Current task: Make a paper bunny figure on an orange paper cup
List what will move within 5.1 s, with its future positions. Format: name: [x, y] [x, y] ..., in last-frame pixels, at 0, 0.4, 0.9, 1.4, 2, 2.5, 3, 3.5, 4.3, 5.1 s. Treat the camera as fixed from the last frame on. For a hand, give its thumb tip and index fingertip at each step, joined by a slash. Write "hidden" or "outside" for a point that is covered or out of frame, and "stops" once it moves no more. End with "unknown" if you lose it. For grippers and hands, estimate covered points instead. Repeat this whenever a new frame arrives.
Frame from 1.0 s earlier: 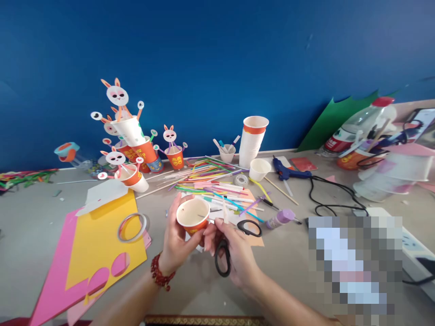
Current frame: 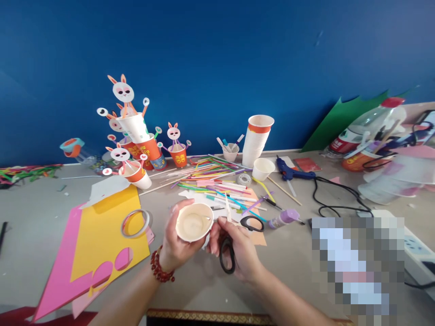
orange paper cup: [194, 224] [192, 222] [193, 217] [197, 231] [195, 235] [194, 229] [197, 230] [195, 228] [198, 232] [195, 238]
black-handled scissors: [231, 234] [233, 234] [232, 232] [231, 239] [226, 235] [229, 233] [236, 240] [237, 234] [237, 231] [239, 253]
left hand: [205, 230]/[179, 210] [205, 231]/[174, 198] [205, 226]/[176, 191] [187, 237]/[196, 214] [186, 240]/[199, 217] [197, 238]/[178, 218] [197, 225]/[185, 191] [193, 221]/[188, 192] [199, 224]/[194, 195] [201, 232]/[203, 204]
right hand: [219, 215]/[211, 240] [218, 220]/[212, 239] [220, 215]/[212, 237] [218, 223]/[220, 238] [214, 220]/[213, 247] [217, 220]/[209, 245] [217, 227]/[212, 242] [220, 223]/[213, 239] [220, 220]/[214, 240] [218, 237]/[216, 250]

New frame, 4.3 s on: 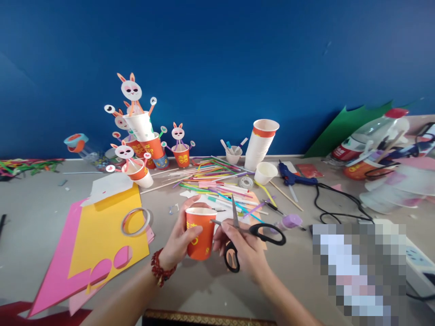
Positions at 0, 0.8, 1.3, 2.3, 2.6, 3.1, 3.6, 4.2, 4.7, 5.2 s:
orange paper cup: [200, 233] [196, 239] [198, 228] [186, 202] [176, 197] [167, 193] stops
black-handled scissors: [240, 234] [240, 254] [249, 242] [242, 252] [238, 258] [250, 269] [272, 276] [270, 264] [274, 259] [276, 260]
left hand: [201, 225]/[196, 196] [203, 233]/[206, 205] [201, 220]/[198, 194] [189, 212]/[176, 184] [176, 201]/[167, 179] [173, 198]/[154, 178] [173, 206]/[166, 189] [189, 237]/[198, 221] [202, 249]/[211, 237] [202, 247]/[211, 236]
right hand: [223, 222]/[216, 241] [220, 239]/[218, 252] [228, 229]/[227, 239] [242, 238]/[228, 226] [246, 246]/[226, 230] [254, 254]/[233, 236] [284, 272]/[253, 242] [280, 279]/[273, 252] [289, 273]/[272, 255] [285, 268]/[274, 252]

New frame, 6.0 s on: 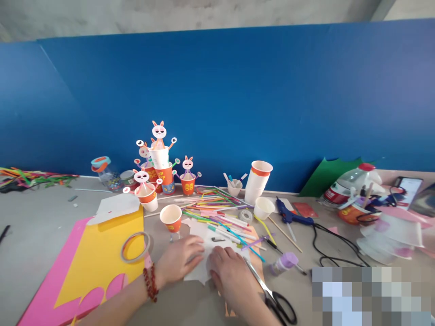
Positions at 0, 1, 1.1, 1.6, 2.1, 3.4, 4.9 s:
white straw: hidden hidden hidden [218, 238] [207, 247] [191, 264] [189, 295]
left hand: [201, 255]/[207, 251] [209, 221]/[215, 220] [207, 216]/[212, 216] [180, 232]/[182, 227] [172, 228]/[172, 227] [177, 212]/[177, 219] [210, 246]/[210, 253]
right hand: [216, 269]/[211, 261] [215, 269]/[213, 261] [216, 268]/[213, 261] [235, 242]/[225, 231] [229, 258]/[225, 250] [202, 277]/[202, 309] [235, 231]/[230, 227]

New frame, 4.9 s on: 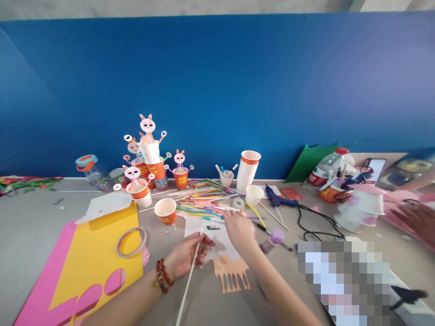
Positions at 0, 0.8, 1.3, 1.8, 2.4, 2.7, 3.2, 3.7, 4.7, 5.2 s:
white straw: [188, 281] [190, 272] [191, 270] [191, 271] [191, 271] [191, 271] [188, 274] [184, 279] [185, 266] [182, 260]
yellow bendy straw: hidden hidden hidden hidden hidden hidden [172, 261] [187, 275] [187, 228] [175, 229]
yellow bendy straw: hidden hidden hidden hidden [197, 191] [198, 183] [179, 265] [198, 269] [199, 239] [195, 240]
right hand: [228, 218]/[224, 216] [207, 216]/[204, 213] [207, 197]/[208, 192] [202, 198]/[203, 191] [201, 193]/[202, 193] [201, 187]/[201, 188] [183, 247]/[175, 246] [197, 265]/[184, 266] [199, 259]/[208, 265] [197, 253]/[209, 276]

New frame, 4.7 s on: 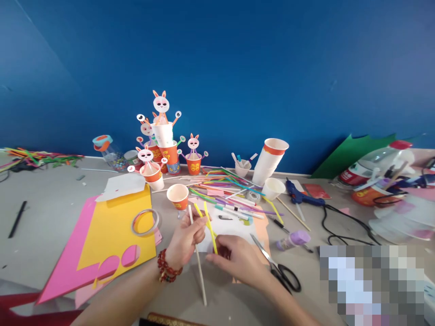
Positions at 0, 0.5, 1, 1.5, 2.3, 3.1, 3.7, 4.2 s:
white straw: [197, 254] [195, 249] [191, 240] [196, 260] [198, 272] [197, 268] [200, 267] [198, 263]
yellow bendy straw: [200, 217] [188, 217] [192, 212] [212, 228] [218, 258] [215, 257] [221, 256] [220, 254]
yellow bendy straw: [211, 229] [208, 229] [209, 231] [249, 229] [239, 252] [228, 252] [229, 257] [223, 255]
left hand: [208, 216]/[203, 219] [194, 208]/[199, 211] [192, 203]/[193, 206] [212, 221]/[213, 216] [228, 241]/[226, 253] [227, 235]/[226, 246] stops
right hand: [211, 249]/[220, 256] [210, 244]/[220, 267] [214, 242]/[225, 269] [257, 228]/[257, 248] [233, 221]/[228, 229] [224, 228]/[218, 231] [230, 224]/[214, 228] [226, 227]/[225, 245]

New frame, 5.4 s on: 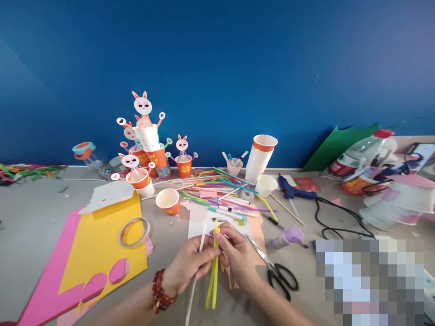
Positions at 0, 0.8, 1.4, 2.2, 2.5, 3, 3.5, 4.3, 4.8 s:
black-handled scissors: [272, 268] [272, 268] [272, 268] [272, 268] [272, 268] [274, 270] [263, 282] [260, 293] [260, 295]
white straw: [195, 275] [187, 268] [190, 266] [189, 265] [186, 263] [183, 269] [178, 288] [176, 294] [177, 293]
yellow bendy straw: [212, 266] [207, 246] [209, 246] [203, 241] [201, 240] [203, 254] [206, 284] [202, 300] [202, 296]
yellow bendy straw: [216, 266] [209, 250] [210, 250] [206, 245] [204, 241] [207, 254] [210, 285] [208, 302] [207, 299]
left hand: [222, 247]/[222, 257] [207, 228]/[211, 232] [208, 229]/[211, 231] [204, 227]/[207, 229] [203, 225]/[205, 226] [210, 235]/[215, 237] [223, 265]/[226, 272] [226, 286]/[228, 296] [224, 286]/[225, 295]
right hand: [216, 232]/[215, 242] [206, 249]/[214, 254] [208, 243]/[210, 253] [206, 244]/[205, 268] [209, 245]/[212, 259] [284, 283]/[286, 284] [263, 301]/[272, 294] [260, 316]/[269, 301] [260, 317]/[273, 304]

